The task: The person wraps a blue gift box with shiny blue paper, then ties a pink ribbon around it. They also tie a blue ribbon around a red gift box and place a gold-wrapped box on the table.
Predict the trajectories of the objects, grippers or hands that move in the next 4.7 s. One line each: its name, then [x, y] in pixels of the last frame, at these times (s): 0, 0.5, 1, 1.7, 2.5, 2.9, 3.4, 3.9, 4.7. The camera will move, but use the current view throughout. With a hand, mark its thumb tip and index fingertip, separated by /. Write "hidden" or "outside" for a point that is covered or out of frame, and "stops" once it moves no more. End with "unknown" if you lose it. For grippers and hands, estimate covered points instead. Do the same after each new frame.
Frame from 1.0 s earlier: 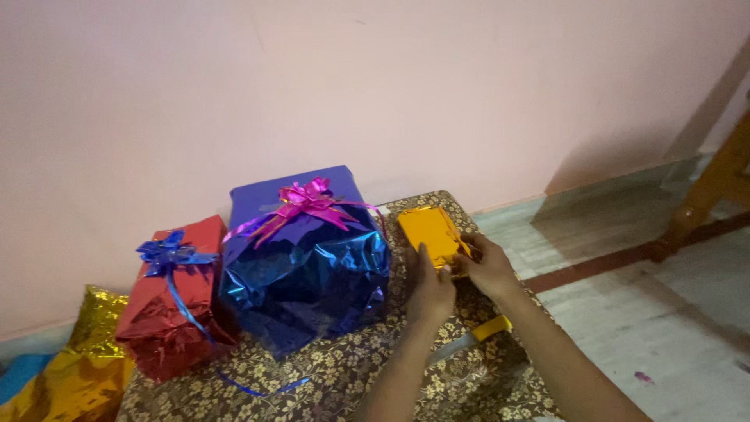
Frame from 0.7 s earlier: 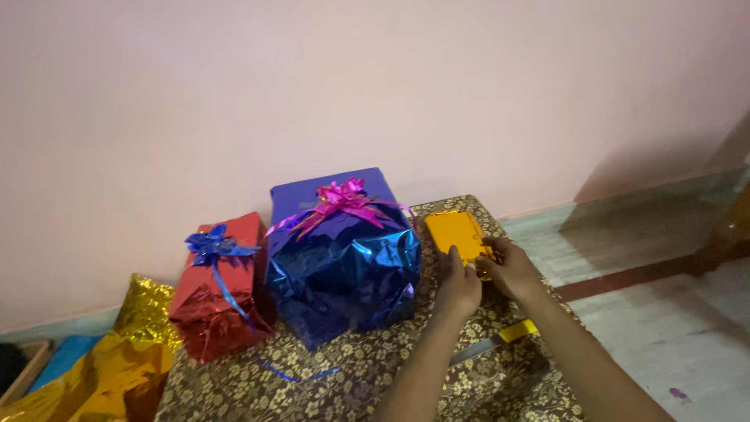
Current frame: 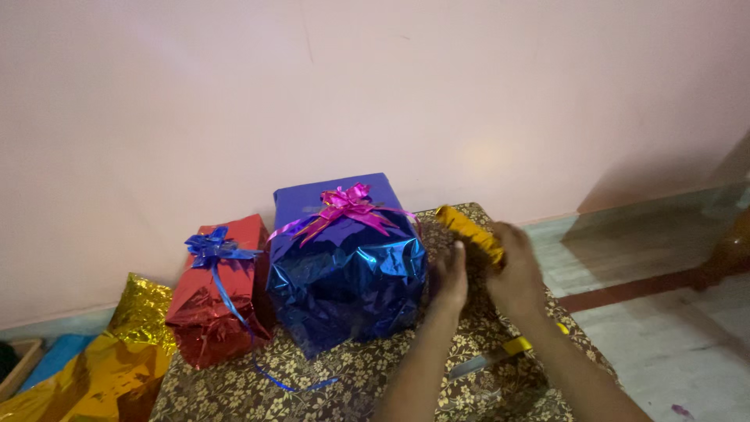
small gold-wrapped box: [470, 233] [468, 250] [465, 246] [461, 249] [461, 300] stops
blue gift box with pink bow: [346, 264] [346, 264] [346, 264] [346, 264] [346, 264] [371, 258] [387, 254] stops
red gift box with blue bow: [218, 292] [218, 292] [218, 292] [218, 292] [218, 292] [218, 292] [218, 292] [241, 284] [246, 287]
left hand: [461, 246]/[460, 248] [452, 271]/[447, 255] [466, 279]/[446, 255] [469, 285]/[444, 256] [437, 242]/[426, 202] [282, 230]/[280, 225] [315, 229]/[323, 219] [221, 239]/[207, 226] [213, 293]/[220, 283]
right hand: [490, 266]/[492, 229] [506, 271]/[509, 248] [502, 268]/[502, 252] [495, 271]/[498, 255] [464, 229]/[462, 216] [427, 197]/[408, 212] [448, 189]/[422, 212] [408, 140]/[411, 138] [261, 263]/[259, 261]

